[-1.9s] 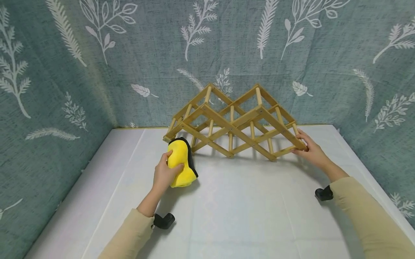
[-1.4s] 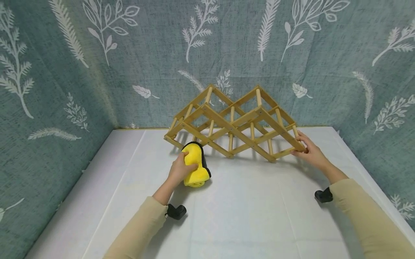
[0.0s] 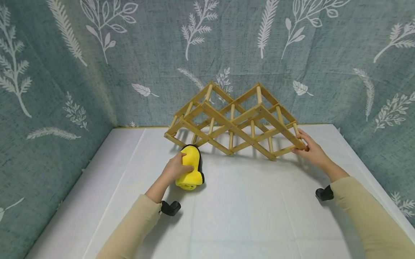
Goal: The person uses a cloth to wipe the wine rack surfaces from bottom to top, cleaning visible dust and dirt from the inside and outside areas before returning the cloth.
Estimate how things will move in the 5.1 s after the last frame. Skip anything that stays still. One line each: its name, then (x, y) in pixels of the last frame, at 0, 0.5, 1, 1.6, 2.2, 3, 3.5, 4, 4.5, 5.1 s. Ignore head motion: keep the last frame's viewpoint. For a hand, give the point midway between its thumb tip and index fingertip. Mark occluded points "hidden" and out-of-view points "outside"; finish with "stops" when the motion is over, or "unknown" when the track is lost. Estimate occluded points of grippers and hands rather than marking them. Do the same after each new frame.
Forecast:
yellow cloth with black trim: (191, 168) (206, 161) (208, 161) (211, 157) (228, 148) (211, 156) (225, 153) (234, 151) (240, 144) (255, 137)
left hand: (184, 160) (199, 153) (203, 151) (204, 149) (221, 141) (206, 148) (219, 143) (229, 141) (234, 137) (249, 128)

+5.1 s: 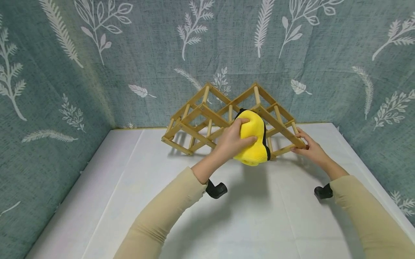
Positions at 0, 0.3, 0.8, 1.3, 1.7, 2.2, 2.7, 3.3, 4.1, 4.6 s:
yellow cloth with black trim: (252, 137) (262, 137) (251, 146) (244, 145) (260, 137) (250, 158) (219, 173) (230, 170) (245, 165) (243, 170)
left hand: (247, 128) (258, 132) (245, 141) (238, 138) (254, 130) (245, 154) (216, 165) (226, 160) (241, 155) (240, 162)

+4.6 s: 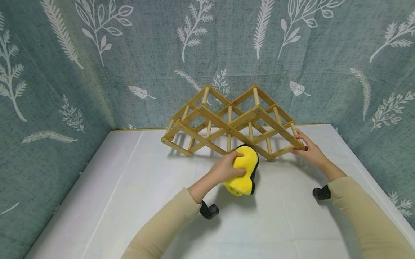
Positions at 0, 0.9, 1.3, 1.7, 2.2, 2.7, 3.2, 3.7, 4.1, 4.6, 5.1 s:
yellow cloth with black trim: (243, 170) (245, 166) (252, 164) (250, 164) (265, 155) (275, 150) (263, 161) (266, 158) (273, 153) (265, 174) (274, 174)
left hand: (239, 163) (241, 158) (247, 156) (247, 155) (258, 144) (269, 139) (258, 150) (258, 148) (266, 144) (263, 166) (271, 165)
right hand: (284, 144) (284, 144) (284, 144) (284, 144) (284, 144) (284, 143) (284, 144) (284, 144) (284, 144) (291, 144) (293, 143)

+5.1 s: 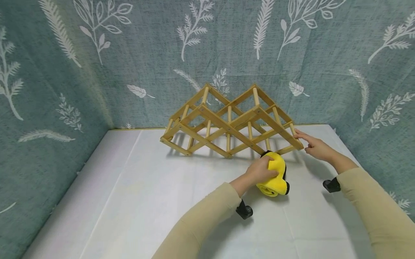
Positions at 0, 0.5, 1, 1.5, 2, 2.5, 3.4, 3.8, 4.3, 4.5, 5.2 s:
yellow cloth with black trim: (274, 174) (288, 166) (285, 165) (273, 174) (285, 166) (280, 158) (238, 175) (211, 176) (178, 172) (164, 174) (141, 183)
left hand: (270, 165) (284, 157) (280, 158) (270, 166) (279, 157) (274, 150) (231, 168) (205, 170) (172, 166) (158, 167) (135, 175)

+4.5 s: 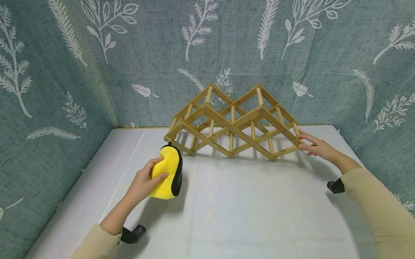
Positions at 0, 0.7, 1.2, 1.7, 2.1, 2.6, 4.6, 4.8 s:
yellow cloth with black trim: (167, 172) (144, 181) (146, 181) (154, 180) (154, 180) (155, 180) (145, 180) (141, 181)
left hand: (162, 165) (139, 173) (142, 174) (146, 173) (147, 175) (146, 177) (134, 177) (130, 177)
right hand: (291, 140) (290, 142) (292, 143) (302, 144) (306, 150) (303, 153) (249, 198) (247, 142)

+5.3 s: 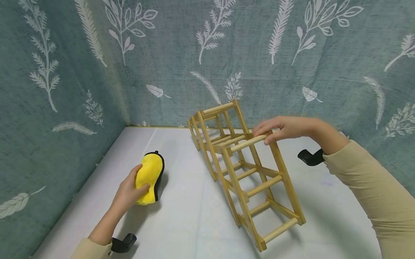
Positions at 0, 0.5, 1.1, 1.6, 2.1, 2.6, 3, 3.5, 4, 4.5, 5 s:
yellow cloth with black trim: (150, 178) (150, 177) (153, 176) (148, 178) (145, 179) (153, 174) (153, 168) (167, 164) (170, 162) (181, 141) (210, 113)
wooden lattice wine rack: (240, 164) (254, 168) (270, 148) (267, 138) (267, 138) (247, 136) (238, 133) (238, 131) (238, 131) (238, 129) (238, 125)
left hand: (140, 174) (140, 174) (143, 172) (138, 174) (137, 175) (144, 169) (144, 164) (156, 161) (161, 159) (178, 139) (208, 113)
right hand: (254, 143) (264, 153) (254, 135) (278, 104) (327, 151) (303, 151) (291, 143) (289, 139) (290, 142) stops

